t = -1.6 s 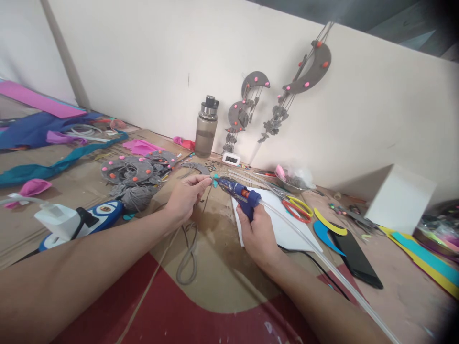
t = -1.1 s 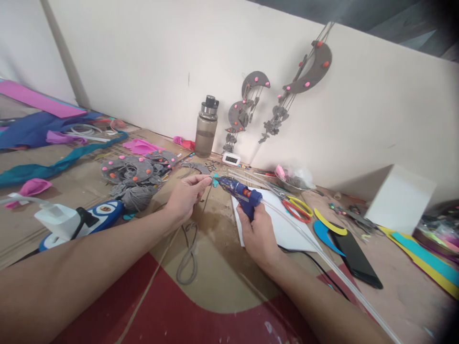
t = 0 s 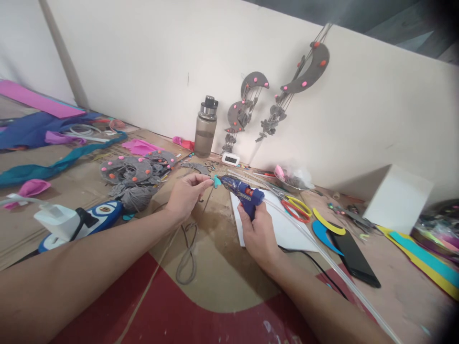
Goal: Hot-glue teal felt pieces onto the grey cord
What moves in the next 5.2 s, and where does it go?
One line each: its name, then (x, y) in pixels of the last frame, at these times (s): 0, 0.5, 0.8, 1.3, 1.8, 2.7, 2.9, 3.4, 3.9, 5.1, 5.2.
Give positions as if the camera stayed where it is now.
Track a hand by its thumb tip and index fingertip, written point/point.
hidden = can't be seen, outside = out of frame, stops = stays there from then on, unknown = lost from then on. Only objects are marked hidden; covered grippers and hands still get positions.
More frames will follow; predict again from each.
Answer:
blue hot glue gun: (245, 192) (246, 192) (243, 193) (244, 192) (253, 187) (259, 205) stops
teal felt flower: (217, 182) (217, 182) (216, 183) (217, 184) (219, 186) (227, 190) (226, 191) (227, 188) (228, 189) stops
grey cord: (189, 249) (189, 249) (189, 250) (189, 250) (190, 249) (190, 250) (190, 250) (195, 259) stops
left hand: (214, 181)/(210, 182) (213, 182)/(203, 178) (213, 182)/(204, 176) (214, 183)/(205, 176) (215, 185)/(207, 178) (222, 190)/(220, 189) (222, 189)/(220, 188) (226, 188)/(222, 187) (226, 189)/(224, 191) (228, 191)/(228, 191) (228, 191)/(230, 190)
right hand: (242, 206)/(242, 195) (242, 207)/(243, 195) (241, 207)/(241, 197) (242, 207)/(243, 196) (248, 200)/(248, 195) (234, 201)/(239, 192) (222, 199)/(230, 189) (233, 193)/(232, 193) stops

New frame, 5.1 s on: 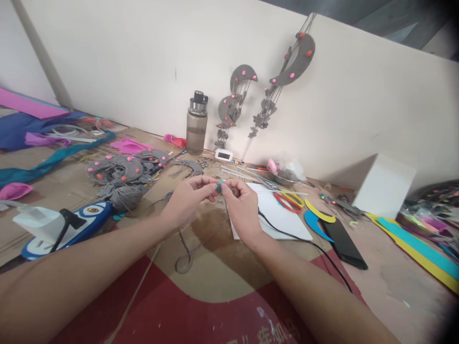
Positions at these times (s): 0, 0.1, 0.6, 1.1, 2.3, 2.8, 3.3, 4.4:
left hand: (219, 185)/(219, 186) (218, 185)/(221, 184) (219, 188)/(218, 189) (215, 186)/(213, 189) (219, 188)/(217, 191) (219, 188)/(215, 192) (218, 188)/(214, 191) (216, 194)/(215, 196)

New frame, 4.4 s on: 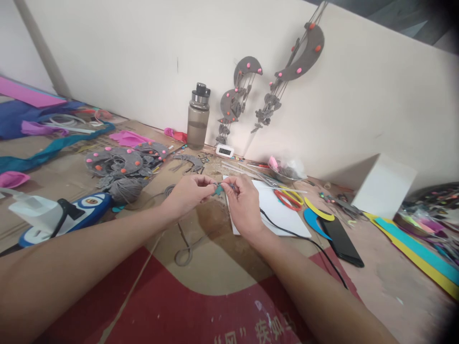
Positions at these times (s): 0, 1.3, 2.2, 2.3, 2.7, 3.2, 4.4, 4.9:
teal felt flower: (219, 189) (219, 192) (220, 192) (221, 191) (221, 192) (221, 194) (221, 192) (209, 209)
left hand: (217, 188)/(216, 190) (217, 191)/(216, 192) (220, 191)/(216, 182) (220, 190)/(216, 182) (220, 191)/(217, 183) (222, 192)/(220, 185) (217, 179)/(210, 189) (212, 178)/(210, 177)
right hand: (225, 184)/(223, 185) (225, 186)/(223, 191) (227, 186)/(225, 191) (227, 186)/(225, 191) (227, 186)/(225, 192) (228, 187)/(226, 192) (232, 185)/(229, 191) (220, 203)/(215, 209)

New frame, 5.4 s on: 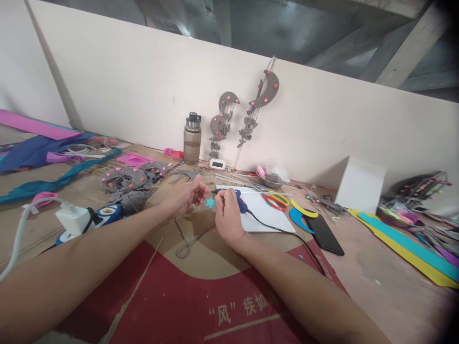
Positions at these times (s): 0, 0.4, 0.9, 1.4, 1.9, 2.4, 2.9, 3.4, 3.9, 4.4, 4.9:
teal felt flower: (210, 203) (213, 198) (207, 191) (208, 193) (212, 198) (202, 203) (200, 204) (202, 206) (204, 209) (206, 212) (202, 216)
left hand: (202, 177)/(209, 194) (216, 200)/(216, 201) (212, 195)/(210, 196) (214, 198)/(212, 199) (217, 202)/(215, 204) (200, 197)/(194, 201) (197, 181)/(188, 191) (170, 153)/(168, 157) (205, 186)/(203, 195) (212, 205)/(213, 203) (199, 218)/(204, 210)
right hand: (219, 197)/(216, 202) (220, 194)/(219, 199) (219, 194)/(217, 192) (220, 192)/(219, 197) (220, 192)/(219, 198) (210, 201)/(211, 207) (210, 207)/(209, 210) (207, 208)/(207, 212) (208, 207)/(208, 212) (212, 203)/(211, 206) (209, 213)/(209, 212)

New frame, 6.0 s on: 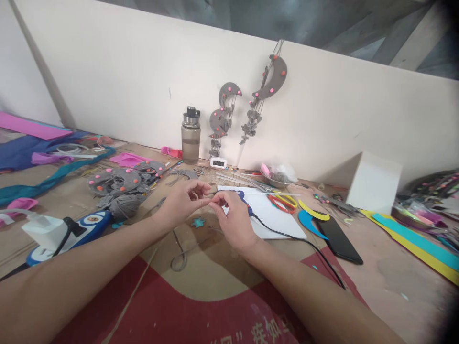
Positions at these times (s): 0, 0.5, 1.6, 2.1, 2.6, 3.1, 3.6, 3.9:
left hand: (214, 200)/(210, 191) (213, 199)/(209, 187) (213, 192)/(212, 187) (213, 196)/(210, 185) (211, 187)/(215, 187) (215, 193)/(214, 189) (209, 188)/(214, 189) (205, 185)/(217, 187)
right hand: (213, 203)/(213, 204) (212, 203)/(214, 206) (219, 194)/(214, 194) (213, 199)/(215, 203) (221, 193)/(215, 198) (216, 197)/(215, 196) (213, 200)/(215, 208) (222, 190)/(222, 186)

